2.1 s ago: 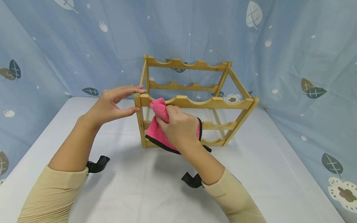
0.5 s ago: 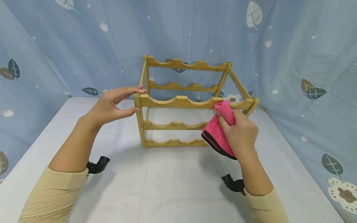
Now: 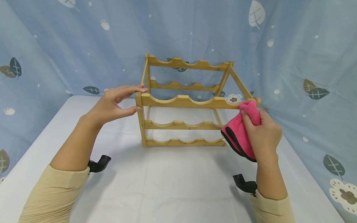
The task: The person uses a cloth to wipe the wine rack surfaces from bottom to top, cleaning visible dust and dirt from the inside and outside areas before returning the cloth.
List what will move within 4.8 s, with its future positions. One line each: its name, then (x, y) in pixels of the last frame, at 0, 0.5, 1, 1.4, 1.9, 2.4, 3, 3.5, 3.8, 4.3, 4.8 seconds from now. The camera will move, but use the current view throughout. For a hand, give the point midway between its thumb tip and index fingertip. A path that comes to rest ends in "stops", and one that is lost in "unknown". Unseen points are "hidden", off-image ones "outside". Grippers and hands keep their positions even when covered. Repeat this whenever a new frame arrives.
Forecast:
pink cloth with black trim: (242, 131) (241, 134) (198, 147) (166, 152) (158, 147) (161, 149) (173, 148) (186, 148) (191, 148) (200, 148) (210, 148)
right hand: (248, 114) (248, 118) (197, 134) (159, 142) (149, 136) (152, 135) (168, 136) (183, 137) (187, 137) (196, 136) (208, 135)

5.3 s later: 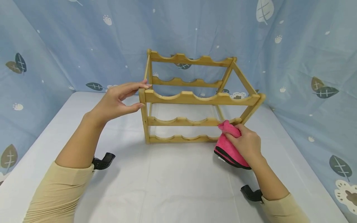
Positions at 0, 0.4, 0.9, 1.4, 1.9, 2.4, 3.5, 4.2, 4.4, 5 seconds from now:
pink cloth with black trim: (229, 146) (240, 148) (215, 162) (175, 162) (166, 158) (169, 156) (180, 157) (193, 157) (199, 157) (213, 159)
right hand: (229, 132) (240, 133) (208, 150) (163, 156) (152, 149) (158, 147) (173, 145) (187, 146) (192, 145) (209, 148)

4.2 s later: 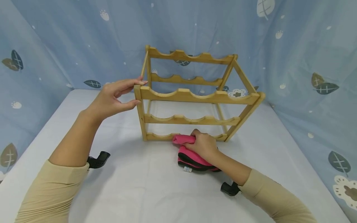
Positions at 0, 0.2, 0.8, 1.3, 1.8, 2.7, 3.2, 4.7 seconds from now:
pink cloth with black trim: (192, 155) (198, 155) (213, 157) (228, 159) (241, 161) (260, 160) stops
wooden wine rack: (192, 96) (192, 96) (192, 96) (192, 96) (192, 96) (192, 96) (192, 97) (200, 108)
left hand: (137, 94) (137, 94) (137, 95) (137, 94) (137, 94) (212, 85) (272, 98) (263, 134)
right hand: (186, 143) (192, 143) (208, 145) (224, 145) (237, 148) (257, 148) stops

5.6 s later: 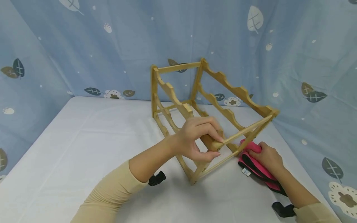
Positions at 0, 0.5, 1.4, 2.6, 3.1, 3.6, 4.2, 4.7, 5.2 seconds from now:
pink cloth with black trim: (257, 165) (258, 166) (256, 169) (175, 152) (165, 145) (164, 153) (165, 166) (167, 177) (171, 179)
wooden wine rack: (204, 118) (198, 122) (187, 113) stops
left hand: (221, 148) (181, 154) (151, 117) (150, 119) (150, 120) (148, 123) (152, 120) stops
right hand: (253, 153) (252, 149) (248, 157) (170, 136) (156, 133) (156, 141) (154, 152) (154, 165) (157, 169)

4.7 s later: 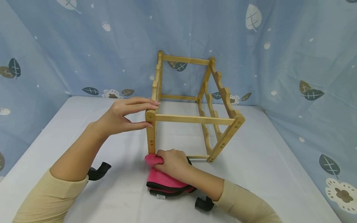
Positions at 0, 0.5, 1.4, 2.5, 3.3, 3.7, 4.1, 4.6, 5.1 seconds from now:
pink cloth with black trim: (167, 176) (171, 178) (227, 160) (242, 157) (233, 175) (231, 178) (225, 181) (186, 160) (165, 146)
right hand: (154, 165) (157, 168) (218, 148) (236, 145) (220, 165) (218, 170) (210, 171) (181, 148) (161, 131)

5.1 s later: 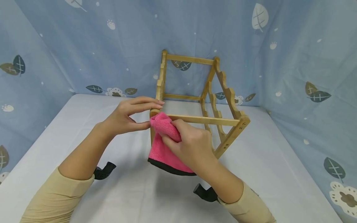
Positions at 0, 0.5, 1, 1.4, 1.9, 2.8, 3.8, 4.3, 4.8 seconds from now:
pink cloth with black trim: (169, 147) (174, 146) (188, 147) (205, 149) (226, 152) (202, 175) (178, 173) (186, 174) (198, 174)
right hand: (166, 131) (174, 131) (190, 131) (209, 134) (234, 136) (195, 163) (167, 164) (178, 164) (191, 164)

